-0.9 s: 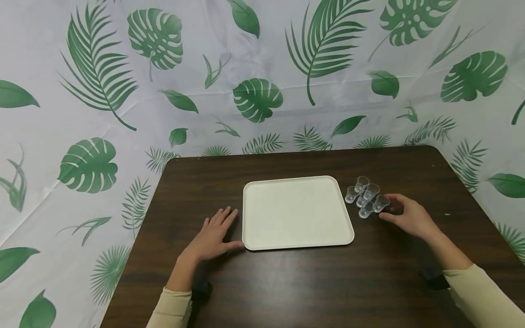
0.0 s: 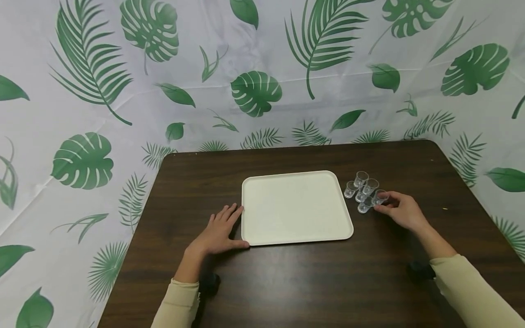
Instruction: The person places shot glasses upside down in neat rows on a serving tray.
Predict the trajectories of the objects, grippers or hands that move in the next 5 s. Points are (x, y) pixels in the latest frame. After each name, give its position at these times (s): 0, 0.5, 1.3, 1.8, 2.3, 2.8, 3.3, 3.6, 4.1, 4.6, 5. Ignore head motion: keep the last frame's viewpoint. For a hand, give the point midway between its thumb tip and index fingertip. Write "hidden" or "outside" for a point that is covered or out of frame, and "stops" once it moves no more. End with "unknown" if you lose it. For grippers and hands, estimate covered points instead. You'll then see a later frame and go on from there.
clear shot glass: (379, 198) (385, 196) (356, 170) (299, 189) (269, 194) (253, 195) stops
right hand: (378, 200) (383, 200) (360, 177) (306, 192) (272, 189) (253, 190) (254, 190) (257, 188) (286, 194) (338, 197) (374, 196)

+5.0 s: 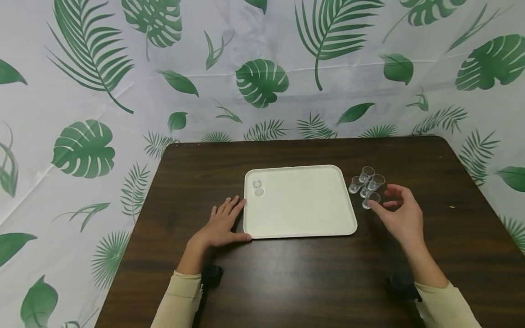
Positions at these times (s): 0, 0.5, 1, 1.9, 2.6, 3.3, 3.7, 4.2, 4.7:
clear shot glass: (371, 200) (370, 201) (371, 201) (371, 204) (345, 189) (296, 190) (276, 188) (270, 187) (270, 187)
right hand: (381, 193) (372, 201) (372, 202) (372, 206) (349, 192) (297, 186) (278, 182) (270, 182) (271, 184)

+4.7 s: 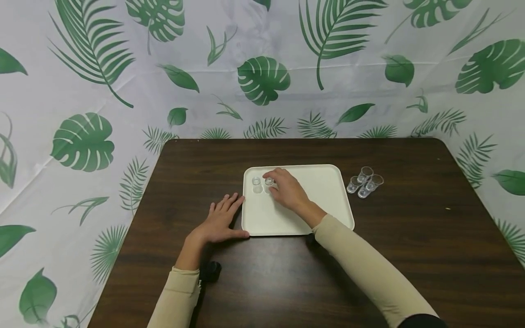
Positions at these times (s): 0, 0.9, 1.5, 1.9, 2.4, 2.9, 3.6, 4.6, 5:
clear shot glass: (375, 182) (375, 182) (375, 182) (375, 182) (375, 182) (376, 183) (374, 184) (389, 184) (392, 174)
right hand: (270, 182) (283, 182) (309, 185) (357, 175) (389, 179) (377, 184) (374, 185) (388, 185) (392, 177)

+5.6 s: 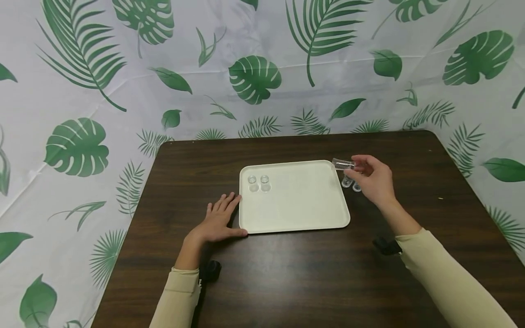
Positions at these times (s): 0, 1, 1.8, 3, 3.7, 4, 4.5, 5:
clear shot glass: (344, 165) (286, 182) (279, 182) stops
right hand: (352, 165) (288, 179) (280, 181) (299, 169) (366, 158) (384, 166) (367, 183) (360, 186)

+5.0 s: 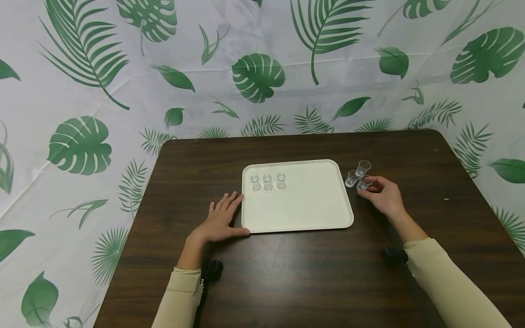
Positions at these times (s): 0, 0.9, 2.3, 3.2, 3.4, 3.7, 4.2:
clear shot glass: (364, 183) (369, 183) (336, 166) (303, 176) (298, 178) stops
right hand: (364, 186) (368, 185) (342, 168) (305, 172) (300, 173) (296, 175) (296, 176)

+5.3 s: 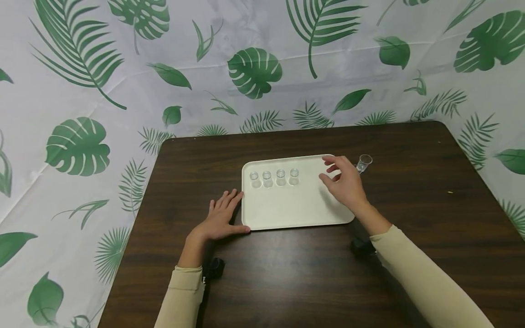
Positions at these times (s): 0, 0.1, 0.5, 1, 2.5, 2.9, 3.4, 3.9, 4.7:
clear shot glass: (364, 162) (364, 162) (364, 162) (363, 162) (366, 163) (376, 157) (372, 148) (337, 156) (309, 174)
right hand: (325, 167) (333, 163) (378, 157) (369, 163) (368, 166) (378, 162) (378, 148) (341, 153) (310, 169)

